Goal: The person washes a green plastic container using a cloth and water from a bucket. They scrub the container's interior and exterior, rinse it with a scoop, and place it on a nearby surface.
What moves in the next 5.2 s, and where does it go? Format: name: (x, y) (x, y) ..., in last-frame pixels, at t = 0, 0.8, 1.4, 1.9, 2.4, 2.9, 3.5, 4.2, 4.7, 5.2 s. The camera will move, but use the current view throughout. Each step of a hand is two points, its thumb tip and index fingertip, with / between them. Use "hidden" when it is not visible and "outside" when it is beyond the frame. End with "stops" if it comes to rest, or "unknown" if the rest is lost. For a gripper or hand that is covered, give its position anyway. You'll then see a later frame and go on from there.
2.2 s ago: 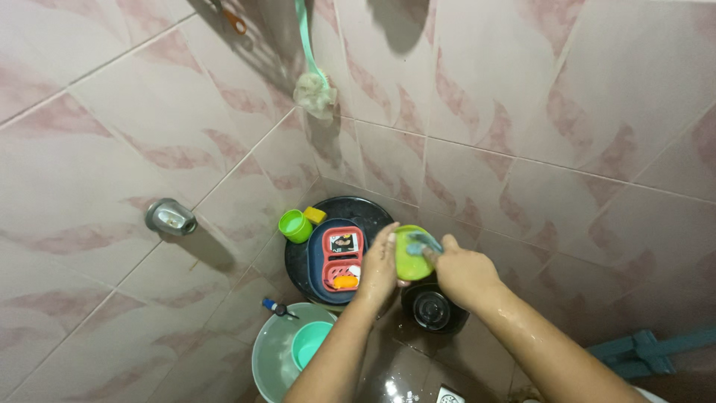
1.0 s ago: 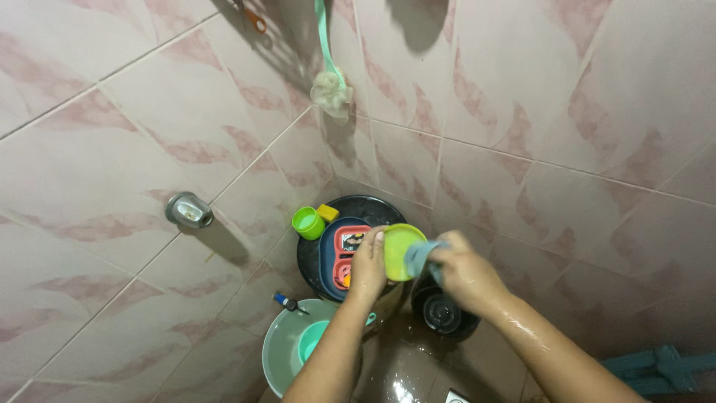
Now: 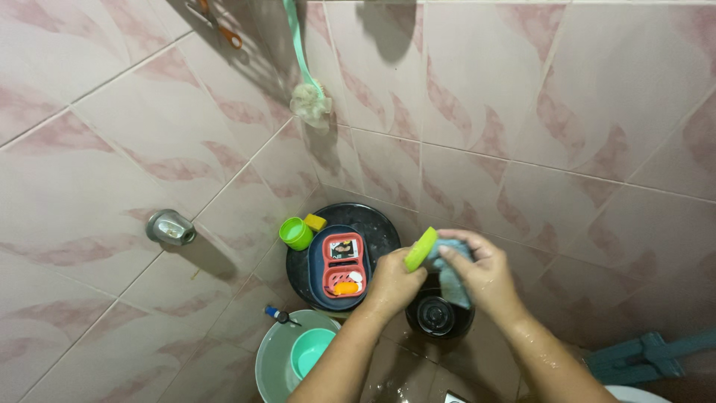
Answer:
round lime-green plastic lid: (421, 249) (427, 257) (414, 279) (412, 247) (409, 229) (411, 251) (404, 246) (355, 218) (335, 228) (325, 238)
light blue cloth: (452, 269) (447, 278) (410, 261) (416, 250) (435, 231) (438, 240) (387, 223) (394, 245) (366, 259) (351, 262)
left hand: (422, 266)/(425, 248) (433, 274)/(430, 266) (430, 294)/(429, 287) (419, 265)/(421, 256) (416, 237)/(413, 217) (409, 266)/(412, 253) (417, 255)/(418, 239) (342, 209)/(334, 198) (316, 219)/(330, 191) (320, 227)/(322, 197)
right hand: (441, 249)/(437, 234) (432, 228)/(425, 226) (417, 251)/(417, 251) (412, 218)/(407, 224) (432, 185)/(425, 197) (442, 189)/(442, 198) (405, 221)/(403, 212) (395, 191)/(383, 190) (351, 238)/(348, 228) (359, 248)/(338, 235)

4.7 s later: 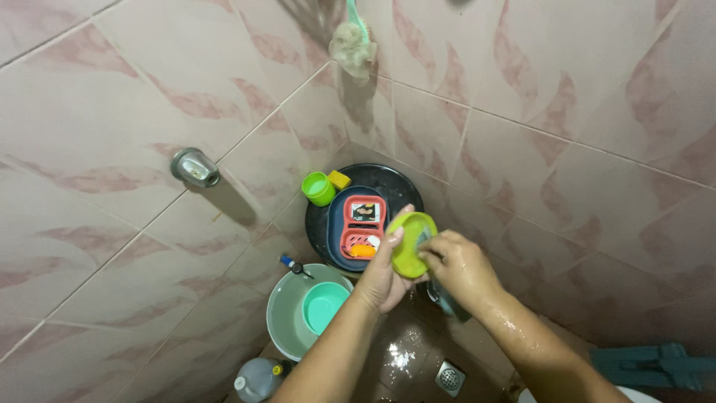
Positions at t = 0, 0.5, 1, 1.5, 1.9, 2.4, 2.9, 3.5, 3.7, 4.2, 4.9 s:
round lime-green plastic lid: (412, 244) (399, 252) (394, 253) (394, 245) (398, 213) (387, 217) (364, 203) (355, 226) (335, 249) outside hidden
light blue cloth: (436, 280) (421, 280) (435, 287) (451, 227) (424, 248) (428, 218) (488, 195) stops
left hand: (398, 230)/(410, 209) (399, 239)/(401, 214) (376, 233)/(391, 216) (375, 237)/(386, 219) (386, 215)/(398, 208) (373, 216)/(379, 210) (352, 200)/(354, 197) (337, 223)/(344, 224) (317, 249)/(327, 250) outside unknown
right hand: (423, 258)/(421, 248) (428, 269)/(408, 253) (434, 262)/(415, 255) (462, 203)/(452, 197) (419, 213)/(411, 209) (429, 187)/(418, 187) (393, 182)/(383, 190) (374, 208)/(375, 193) (370, 226)/(383, 206) outside/(172, 350) unknown

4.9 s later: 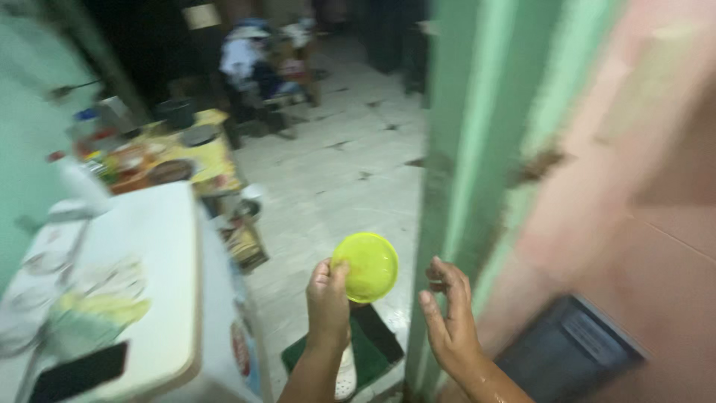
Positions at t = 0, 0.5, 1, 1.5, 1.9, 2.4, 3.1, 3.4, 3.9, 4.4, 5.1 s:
round lime-green plastic lid: (364, 268) (200, 287) (117, 333) (69, 330) (16, 357) outside outside outside outside outside outside
left hand: (341, 262)/(349, 258) (177, 296)/(183, 292) (92, 350)/(98, 345) (45, 341)/(40, 341) outside outside outside outside outside outside outside
right hand: (425, 294)/(437, 261) (272, 254)/(276, 229) (128, 294)/(125, 271) (66, 315)/(53, 314) (11, 348)/outside outside outside outside outside outside outside

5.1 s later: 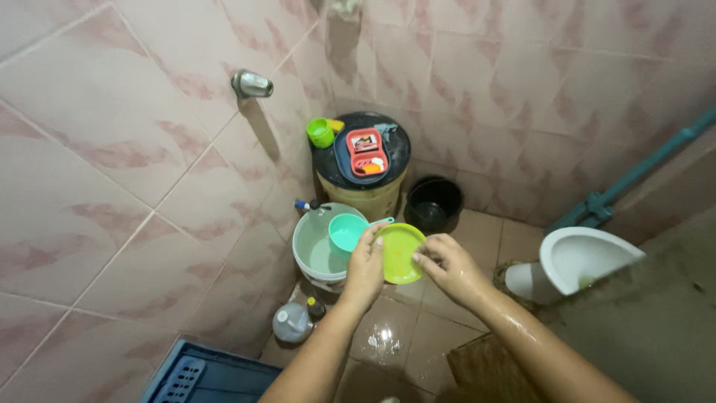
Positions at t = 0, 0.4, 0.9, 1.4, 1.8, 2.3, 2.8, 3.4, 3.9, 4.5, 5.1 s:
round lime-green plastic lid: (399, 253) (392, 225) (405, 199) (426, 201) (425, 204) (425, 217) (419, 215) (416, 207) (422, 209) hidden hidden
turquoise water scoop: (349, 233) (349, 233) (349, 233) (381, 168) (382, 170) (408, 153) (410, 145) (409, 144) (417, 141) (382, 151) (382, 149)
left hand: (380, 239)/(388, 225) (378, 214)/(380, 200) (394, 201)/(393, 193) (420, 202)/(416, 193) (416, 204)/(414, 198) (416, 214)/(417, 209) (417, 211)/(422, 210) (418, 203)/(424, 206) (411, 206)/(416, 206) (414, 203)/(412, 206) (411, 196)/(406, 188)
right hand: (414, 255)/(414, 250) (400, 222)/(396, 220) (422, 179)/(416, 163) (412, 171)/(413, 166) (401, 189)/(409, 186) (409, 181)/(412, 180) (417, 175)/(414, 176) (413, 175)/(411, 172) (414, 173)/(413, 171) (406, 178)/(408, 175) (400, 177)/(400, 180)

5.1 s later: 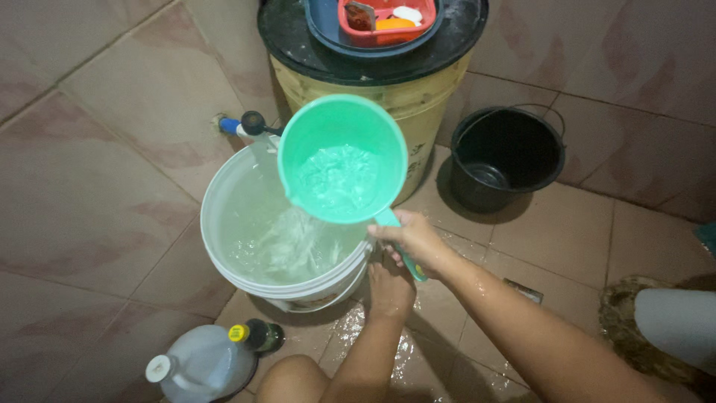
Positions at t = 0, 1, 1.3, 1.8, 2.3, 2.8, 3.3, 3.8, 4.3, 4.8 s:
round lime-green plastic lid: hidden (414, 272) (404, 270) (404, 265) (409, 291) (423, 282) (434, 286) (432, 287) (424, 282) (410, 269)
turquoise water scoop: (342, 159) (406, 128) (416, 127) (408, 130) (318, 194) (362, 154) (412, 141) (410, 141) (426, 129) (424, 127)
left hand: (403, 262)/(395, 242) (393, 259)/(392, 248) (395, 266)/(402, 263) (396, 261)/(408, 258) (397, 264)/(400, 262) (431, 279)/(413, 274) (417, 271)/(414, 271) (420, 287)/(417, 293) (402, 269)/(410, 260) (404, 268)/(416, 266)
right hand: (376, 230)/(378, 233) (396, 215)/(394, 218) (395, 217)/(395, 212) (387, 220)/(384, 213) (373, 232)/(374, 224) (375, 224)/(377, 228) (404, 216)/(408, 221) (401, 219)/(409, 232) (406, 216)/(399, 218) (396, 214)/(391, 209)

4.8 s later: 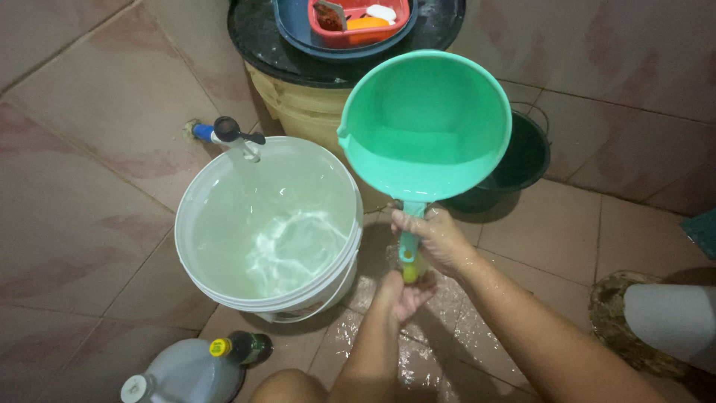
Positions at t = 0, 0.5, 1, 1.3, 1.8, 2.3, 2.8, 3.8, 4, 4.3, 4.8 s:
round lime-green plastic lid: (411, 271) (414, 282) (414, 276) (403, 264) (421, 274) (424, 274) (445, 270) (493, 289) (508, 305) (547, 364) (354, 334)
turquoise water scoop: (425, 127) (311, 159) (343, 149) (387, 145) (436, 142) (443, 145) (316, 210) (235, 302) stops
left hand: (405, 270)/(417, 268) (399, 251)/(400, 260) (384, 241)/(400, 235) (392, 265)/(403, 264) (410, 279)/(407, 261) (409, 271)/(422, 267) (432, 274)/(441, 278) (441, 293)/(437, 274) (469, 307)/(484, 290) outside (262, 310)/(317, 299)
right hand: (397, 213)/(392, 209) (373, 223)/(383, 217) (384, 216)/(380, 223) (410, 218)/(406, 221) (414, 223)/(408, 212) (405, 231)/(406, 225) (361, 239)/(363, 216) (478, 316)/(503, 251) (500, 336)/(511, 251) outside/(524, 248) (454, 298)/(397, 275)

